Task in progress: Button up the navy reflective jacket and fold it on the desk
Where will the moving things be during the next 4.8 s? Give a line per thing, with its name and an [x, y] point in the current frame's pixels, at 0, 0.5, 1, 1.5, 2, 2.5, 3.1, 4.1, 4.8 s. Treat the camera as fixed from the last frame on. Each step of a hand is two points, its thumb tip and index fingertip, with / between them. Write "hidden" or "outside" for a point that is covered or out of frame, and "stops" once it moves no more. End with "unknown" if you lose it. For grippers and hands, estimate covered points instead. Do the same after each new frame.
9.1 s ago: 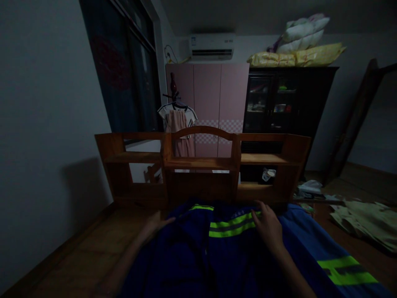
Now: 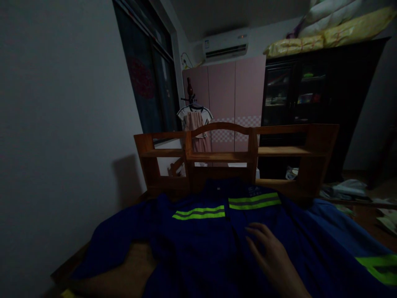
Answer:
right hand: [251, 239]/[244, 231] [233, 216]/[233, 213] [236, 218]/[233, 216] [235, 206]/[237, 208] [234, 215]/[233, 216] [231, 214]/[228, 216] [231, 215]/[229, 213] [231, 216]/[231, 218] [232, 214]/[232, 215]

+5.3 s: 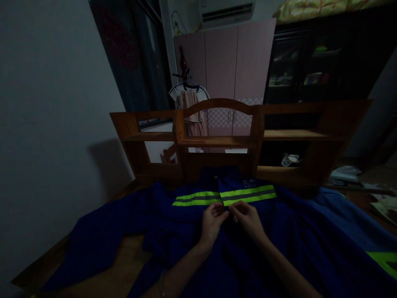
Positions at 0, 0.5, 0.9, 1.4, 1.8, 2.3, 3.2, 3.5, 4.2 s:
left hand: [230, 212]/[224, 206] [229, 212]/[225, 206] [229, 209]/[225, 207] [228, 209]/[224, 207] [229, 210]/[226, 208] [227, 210]/[226, 209] [225, 206]/[225, 208] [224, 208]/[222, 206] [230, 220]/[229, 224]
right hand: [231, 205]/[231, 210] [233, 206]/[232, 210] [232, 206]/[232, 210] [231, 207]/[231, 210] [230, 209]/[231, 209] [230, 209]/[231, 212] [230, 209]/[232, 213] [230, 206]/[232, 220] [232, 249]/[235, 239]

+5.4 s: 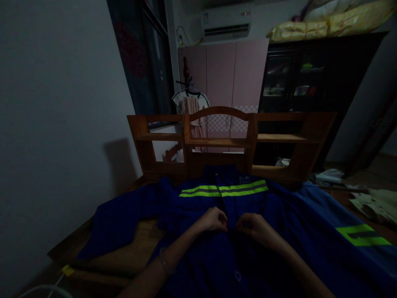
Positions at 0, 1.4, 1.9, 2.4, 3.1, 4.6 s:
left hand: [228, 234]/[227, 226] [234, 216]/[232, 220] [234, 224]/[230, 222] [226, 227]/[231, 225] [229, 211]/[230, 209] [229, 214]/[226, 213]
right hand: [243, 228]/[238, 228] [242, 239]/[234, 231] [246, 230]/[239, 221] [247, 218]/[241, 217] [234, 207]/[233, 210] [232, 211]/[233, 212]

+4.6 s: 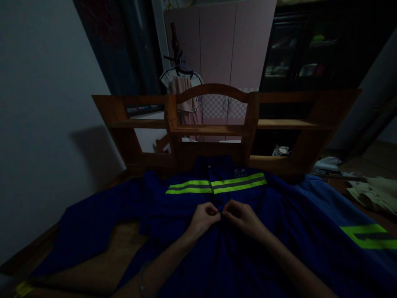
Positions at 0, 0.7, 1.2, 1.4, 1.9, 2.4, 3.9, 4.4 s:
left hand: [221, 215]/[217, 214] [224, 212]/[219, 211] [223, 212]/[217, 209] [224, 214]/[218, 210] [224, 213]/[220, 210] [227, 216]/[223, 213] [225, 213]/[225, 210] [224, 209]/[223, 209]

